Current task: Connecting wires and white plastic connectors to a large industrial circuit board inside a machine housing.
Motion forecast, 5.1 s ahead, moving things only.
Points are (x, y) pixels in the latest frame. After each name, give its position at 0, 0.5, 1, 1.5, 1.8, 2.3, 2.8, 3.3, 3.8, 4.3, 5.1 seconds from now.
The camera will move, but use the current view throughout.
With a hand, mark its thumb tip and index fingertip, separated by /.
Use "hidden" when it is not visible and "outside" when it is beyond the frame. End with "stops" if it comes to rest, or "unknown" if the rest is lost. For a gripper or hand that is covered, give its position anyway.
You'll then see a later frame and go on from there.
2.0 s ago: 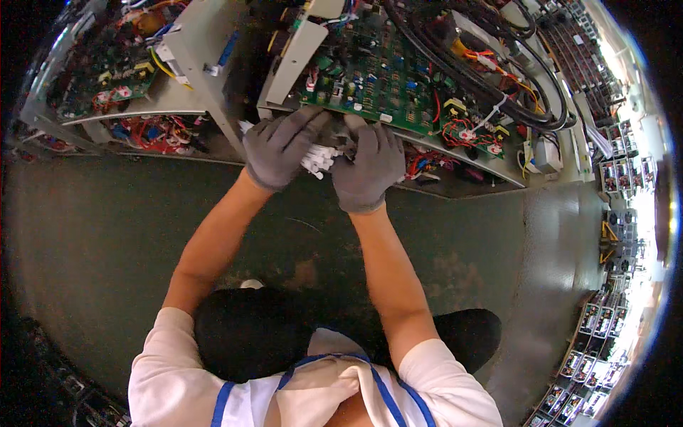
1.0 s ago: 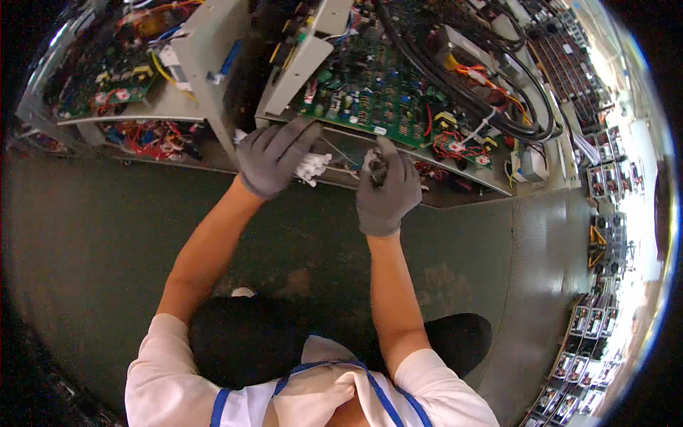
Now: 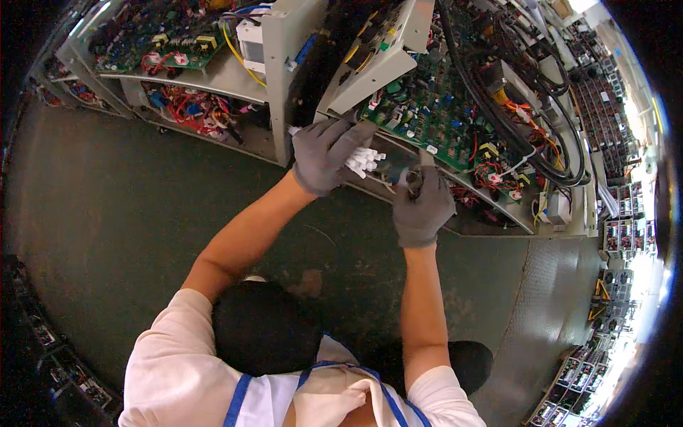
bundle of white cable ties: (363, 161) (349, 158) (341, 158) (347, 155) (342, 156) (328, 174) (315, 159) (325, 132) (323, 127) (349, 142) (336, 142)
black-handled wire cutters: (413, 181) (419, 165) (417, 174) (424, 185) (373, 222) (389, 227) (429, 204) (377, 172) (394, 134) (393, 132) (389, 164)
single white cable tie: (387, 146) (381, 135) (375, 140) (381, 141) (361, 165) (368, 159) (374, 164) (348, 170) (330, 168) (343, 193) (356, 175)
left hand: (366, 150)/(372, 122) (357, 146)/(367, 122) (353, 134)/(363, 119) (356, 143)/(361, 122) (351, 144)/(360, 123) (345, 177)/(347, 172) (337, 155)/(339, 159) (347, 136)/(350, 153) (347, 133)/(346, 148) (368, 146)/(374, 149) (358, 148)/(362, 159)
right hand: (406, 179)/(422, 156) (401, 145)/(406, 141) (391, 153)/(392, 152) (396, 165)/(396, 159) (394, 170)/(390, 163) (417, 195)/(411, 192) (393, 196)/(403, 184) (367, 185)/(406, 160) (374, 128)/(415, 122) (369, 126)/(412, 119) (377, 180)/(417, 157)

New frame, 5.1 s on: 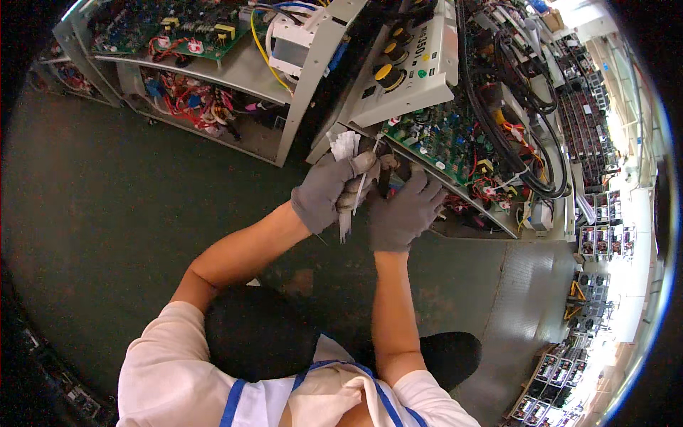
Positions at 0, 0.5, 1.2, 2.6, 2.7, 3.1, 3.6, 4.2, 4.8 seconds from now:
bundle of white cable ties: (345, 148) (343, 151) (302, 213) (282, 218) (272, 200) (190, 136) (139, 103) (193, 169) (146, 111)
black-handled wire cutters: (388, 171) (383, 170) (469, 209) (382, 211) (362, 206) (199, 119) (154, 96) (280, 182) (170, 146)
left hand: (367, 156)/(369, 166) (368, 159)/(382, 159) (297, 213)/(306, 211) (265, 220)/(260, 214) (257, 209)/(250, 206) (180, 161)/(187, 165) (132, 111)/(145, 121) (194, 178)/(203, 176) (150, 130)/(164, 114)
right hand: (375, 185)/(416, 166) (379, 178)/(410, 163) (458, 203)/(480, 192) (362, 231)/(351, 201) (329, 215)/(333, 197) (174, 130)/(184, 125) (141, 94)/(150, 89) (265, 149)/(271, 146) (150, 143)/(159, 129)

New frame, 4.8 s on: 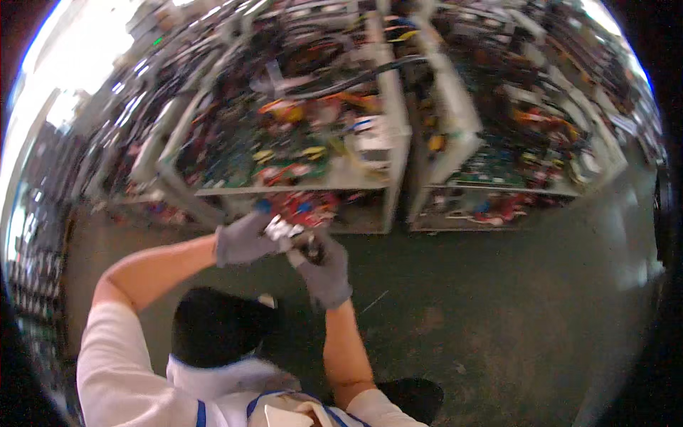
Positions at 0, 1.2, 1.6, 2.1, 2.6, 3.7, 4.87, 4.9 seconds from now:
bundle of white cable ties: (281, 230) (205, 214) (210, 196) (197, 199) (208, 199) (214, 214) (216, 200) (214, 200)
black-handled wire cutters: (312, 249) (245, 240) (243, 216) (256, 230) (245, 221) (258, 224) (246, 218) (245, 218)
single white cable tie: hidden (234, 217) (230, 218) (245, 197) (233, 192) (229, 192) stops
left hand: (292, 241)/(294, 228) (207, 217)/(204, 196) (213, 202)/(217, 192) (203, 198)/(208, 195) (212, 204)/(213, 195) (218, 220)/(205, 192) (209, 201)/(207, 188) (207, 200)/(204, 189)
right hand: (295, 251)/(299, 239) (246, 219)/(250, 216) (233, 212)/(237, 203) (260, 207)/(262, 205) (246, 197)/(253, 194) (259, 195)/(260, 203) (241, 189)/(246, 192) (241, 191)/(245, 192)

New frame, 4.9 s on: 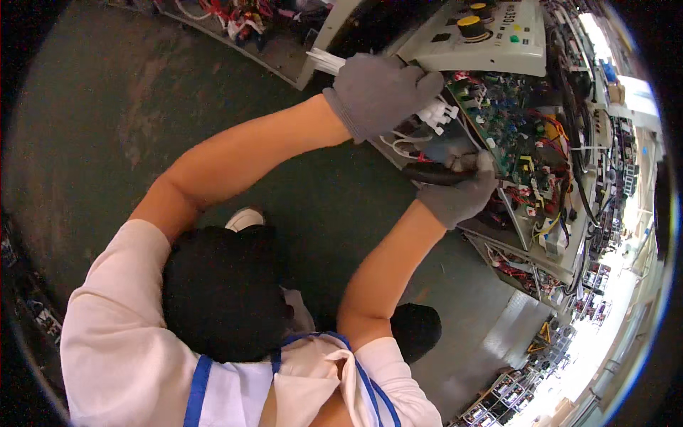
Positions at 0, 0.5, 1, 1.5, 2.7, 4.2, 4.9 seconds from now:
bundle of white cable ties: (435, 113) (408, 142) (411, 97) (401, 90) (405, 81) (403, 129) (392, 114)
black-handled wire cutters: (448, 175) (458, 151) (460, 151) (454, 142) (446, 149) (451, 175) (454, 155)
single white cable tie: (465, 126) (439, 93) (450, 108) (440, 108) (437, 102) (426, 131) (419, 110)
left hand: (414, 92)/(428, 76) (391, 125)/(413, 106) (418, 117)/(435, 97) (417, 119)/(421, 105) (417, 107)/(422, 101) (406, 117)/(428, 106) (408, 108)/(429, 94)
right hand: (485, 156)/(483, 159) (450, 122)/(452, 122) (451, 119)/(458, 119) (443, 113)/(450, 115) (436, 117)/(446, 108) (445, 156)/(471, 147) (449, 147)/(477, 133)

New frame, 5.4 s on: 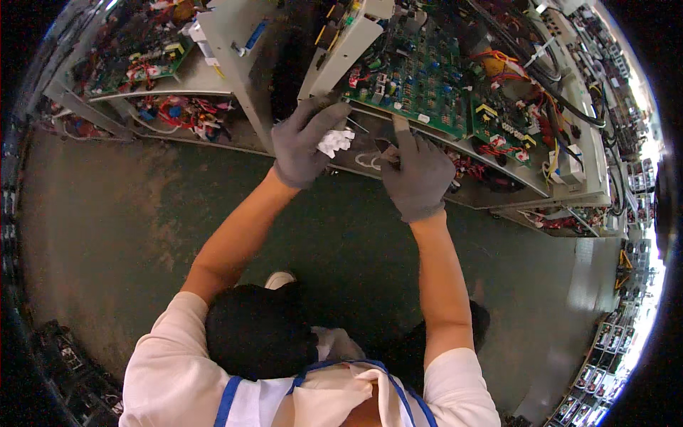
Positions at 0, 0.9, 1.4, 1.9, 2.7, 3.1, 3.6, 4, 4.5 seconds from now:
bundle of white cable ties: (335, 142) (332, 140) (337, 143) (329, 145) (317, 144) (327, 144) (351, 160) (361, 146) (342, 162)
black-handled wire cutters: (390, 154) (393, 163) (385, 155) (375, 151) (450, 142) (487, 140) (482, 109) (480, 174) (460, 166)
single white cable tie: (357, 125) (351, 126) (358, 125) (352, 128) (345, 127) (342, 127) (368, 143) (372, 132) (369, 169)
left hand: (342, 130)/(346, 104) (343, 125)/(346, 108) (342, 131)/(349, 101) (337, 119)/(343, 105) (330, 124)/(328, 110) (319, 126)/(337, 111) (340, 136)/(355, 121) (341, 131)/(356, 116) (322, 146)/(334, 129)
right hand: (387, 153)/(398, 119) (392, 156)/(417, 113) (387, 153)/(399, 108) (378, 146)/(394, 112) (359, 156)/(379, 118) (472, 143)/(490, 115) (475, 128)/(469, 103) (458, 173)/(462, 145) (412, 190)/(410, 153)

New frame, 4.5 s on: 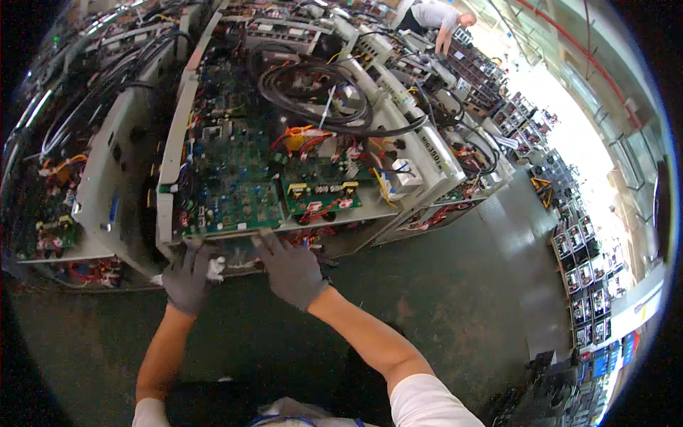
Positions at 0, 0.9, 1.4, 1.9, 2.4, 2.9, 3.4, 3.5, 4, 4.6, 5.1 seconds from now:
bundle of white cable ties: (215, 269) (227, 251) (229, 242) (222, 253) (225, 253) (225, 259) (220, 255) (218, 253) (191, 261) (217, 252) (214, 260)
black-handled wire cutters: (291, 237) (251, 245) (208, 199) (215, 200) (218, 209) (220, 218) hidden hidden hidden hidden hidden
single white cable tie: (237, 266) hidden hidden hidden hidden hidden hidden hidden hidden (224, 231) (215, 241)
left hand: (196, 262)/(198, 246) (212, 249)/(211, 236) (214, 245)/(211, 232) (208, 250)/(205, 232) (211, 252)/(204, 232) (213, 255)/(207, 234) (213, 253)/(202, 228) (212, 253)/(203, 228) (192, 253)/(191, 236) (206, 242)/(203, 223) (200, 246)/(194, 227)
right hand: (274, 267)/(259, 240) (248, 247)/(223, 222) (206, 208)/(197, 195) (210, 206)/(199, 193) (215, 211)/(195, 200) (223, 220)/(203, 206) (209, 228)/(194, 213) (198, 225)/(188, 215) (249, 256)/(250, 221) (256, 242)/(252, 214) (252, 245)/(250, 218)

